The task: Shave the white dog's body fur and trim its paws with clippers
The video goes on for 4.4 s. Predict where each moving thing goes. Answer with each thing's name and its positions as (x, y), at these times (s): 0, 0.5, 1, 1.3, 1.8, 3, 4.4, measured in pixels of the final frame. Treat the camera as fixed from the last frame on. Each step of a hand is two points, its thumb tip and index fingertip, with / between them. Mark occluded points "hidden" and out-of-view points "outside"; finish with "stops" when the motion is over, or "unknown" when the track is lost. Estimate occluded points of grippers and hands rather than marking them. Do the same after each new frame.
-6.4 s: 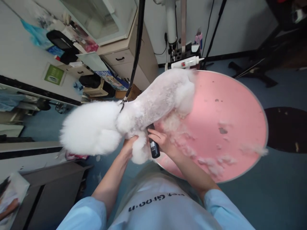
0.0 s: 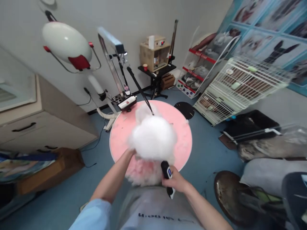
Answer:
black and white electric clippers: (168, 177) (181, 194) (208, 170) (222, 173) (251, 197) (173, 157) (170, 147)
fluffy white dog: hidden (170, 138) (187, 147) (230, 151) (273, 140) hidden outside
right hand: (163, 182)/(166, 180) (175, 205)/(175, 199) (213, 166)/(201, 166) (213, 176)/(212, 162) (212, 187)/(225, 176) (172, 155)/(171, 151) (172, 146)/(168, 142)

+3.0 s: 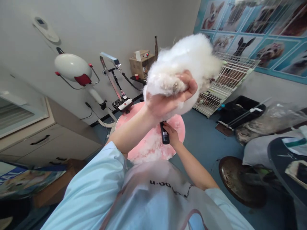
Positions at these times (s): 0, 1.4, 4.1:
fluffy white dog: (177, 77) (201, 79) (151, 86)
left hand: (171, 72)/(175, 73) (184, 67)/(194, 75) (131, 88)/(125, 87)

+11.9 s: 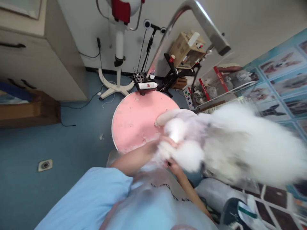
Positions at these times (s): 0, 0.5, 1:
black and white electric clippers: hidden (179, 189) (177, 213)

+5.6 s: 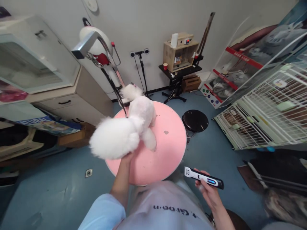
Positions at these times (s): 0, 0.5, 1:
black and white electric clippers: (204, 178) (192, 141) (159, 135)
fluffy white dog: (130, 125) (132, 125) (129, 141)
left hand: (140, 141)/(139, 137) (142, 136)/(140, 137) (140, 166)/(137, 164)
right hand: (201, 178)/(201, 172) (190, 141)/(187, 140) (152, 137)/(153, 132)

